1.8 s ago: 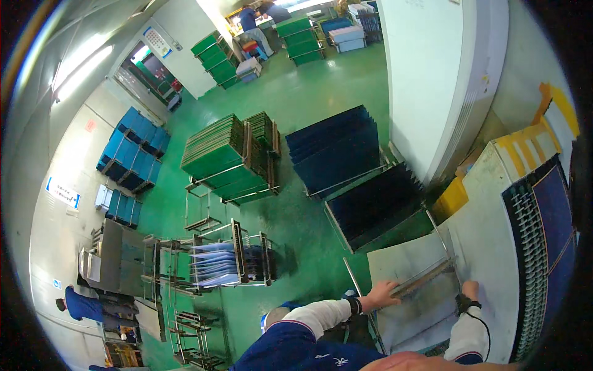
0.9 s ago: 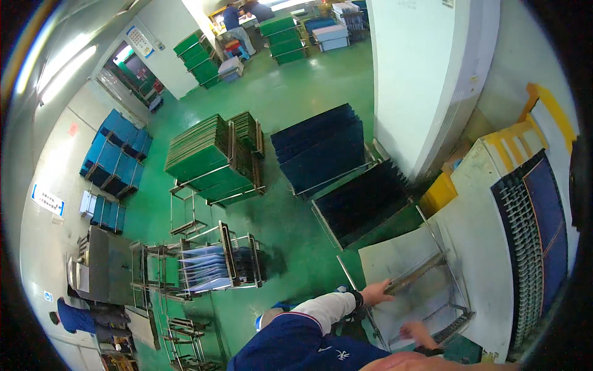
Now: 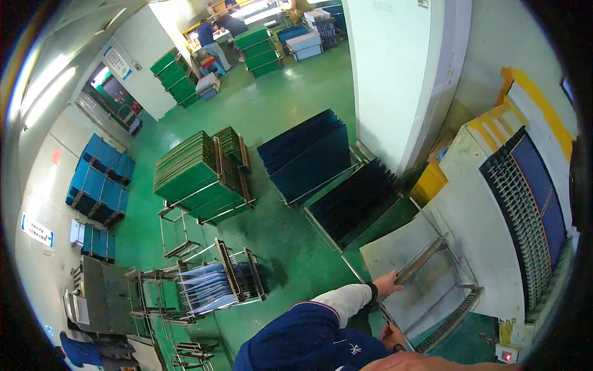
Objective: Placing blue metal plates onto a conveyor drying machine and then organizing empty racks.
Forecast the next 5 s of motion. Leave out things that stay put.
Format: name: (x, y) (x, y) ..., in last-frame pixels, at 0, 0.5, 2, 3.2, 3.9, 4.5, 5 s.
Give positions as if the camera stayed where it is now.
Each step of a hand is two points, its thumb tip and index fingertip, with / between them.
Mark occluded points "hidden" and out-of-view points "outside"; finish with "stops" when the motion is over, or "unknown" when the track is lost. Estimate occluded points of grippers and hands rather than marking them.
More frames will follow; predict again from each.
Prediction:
empty slotted metal rack: (424, 291) (425, 291) (429, 286) (382, 258) (284, 234) (255, 242) (180, 291)
right hand: (392, 322)/(386, 329) (391, 323)/(389, 330) (464, 314)/(470, 318) (437, 270)/(442, 268) (346, 201)/(351, 197) (307, 206)/(317, 197) (202, 247)/(205, 239)

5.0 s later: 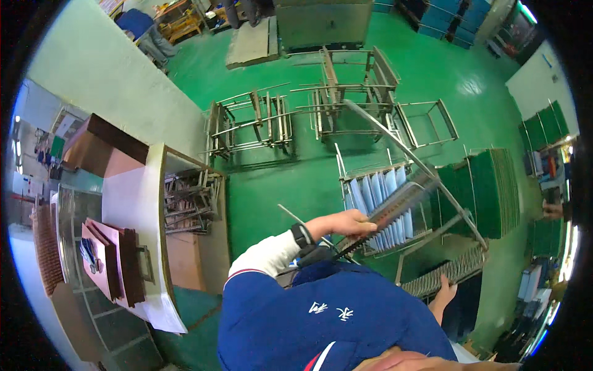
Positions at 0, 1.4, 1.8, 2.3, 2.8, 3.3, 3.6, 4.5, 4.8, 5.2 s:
empty slotted metal rack: (408, 232) (316, 140) (288, 122) (268, 101) (253, 86) (247, 97) (244, 101) (249, 103) (250, 108) (250, 108)
left hand: (375, 229)/(362, 237) (273, 156)/(274, 169) (242, 132)/(244, 144) (228, 109)/(228, 119) (216, 91)/(215, 99) (212, 107)/(213, 114) (217, 110)/(217, 118) (222, 118)/(215, 119) (225, 128)/(223, 128) (241, 121)/(237, 125)
right hand: (445, 277)/(448, 276) (375, 134)/(381, 133) (340, 114)/(348, 115) (312, 86)/(320, 85) (288, 73)/(296, 71) (283, 80)/(291, 78) (279, 84)/(288, 82) (279, 124)/(282, 127) (285, 152)/(288, 154) (290, 156)/(290, 161)

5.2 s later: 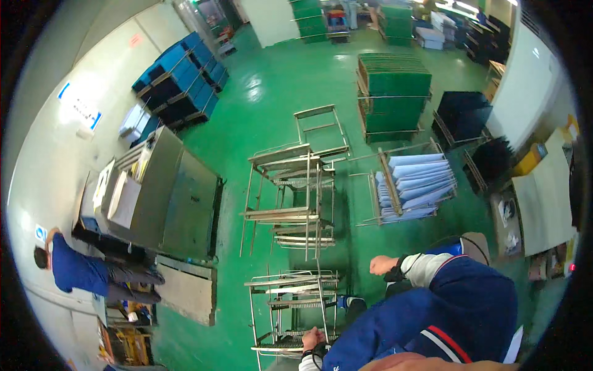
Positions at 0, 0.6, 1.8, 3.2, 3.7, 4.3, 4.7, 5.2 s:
left hand: (315, 327)/(318, 332) (350, 292)/(349, 293) (382, 214)/(379, 219) (423, 188)/(421, 193) (453, 172)/(451, 177) (451, 156)/(449, 161) (437, 131)/(436, 136) (421, 129)/(420, 134)
right hand: (370, 273)/(373, 274) (439, 259)/(439, 259) (452, 266)/(450, 270) (483, 215)/(482, 217) (498, 195)/(498, 197) (493, 188)/(492, 192) (489, 177)/(489, 179) (473, 138)/(474, 141)

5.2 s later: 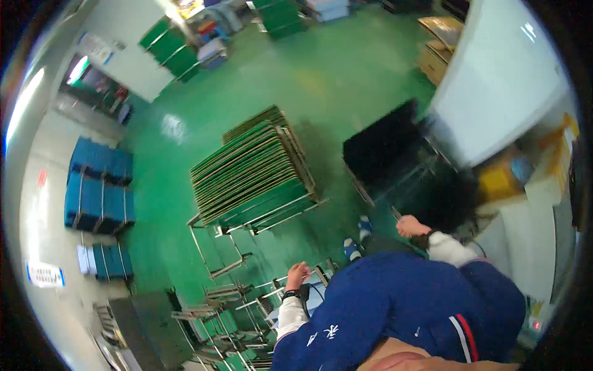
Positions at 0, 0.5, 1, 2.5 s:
metal rack filled with green plates: (248, 178) (248, 178) (248, 178) (245, 190)
left hand: (300, 264)/(302, 266) (291, 249)/(293, 252) (296, 234)/(297, 238) (198, 211)/(206, 216)
right hand: (394, 227)/(395, 231) (388, 211)/(389, 211) (390, 209)/(389, 212) (300, 156)/(306, 163)

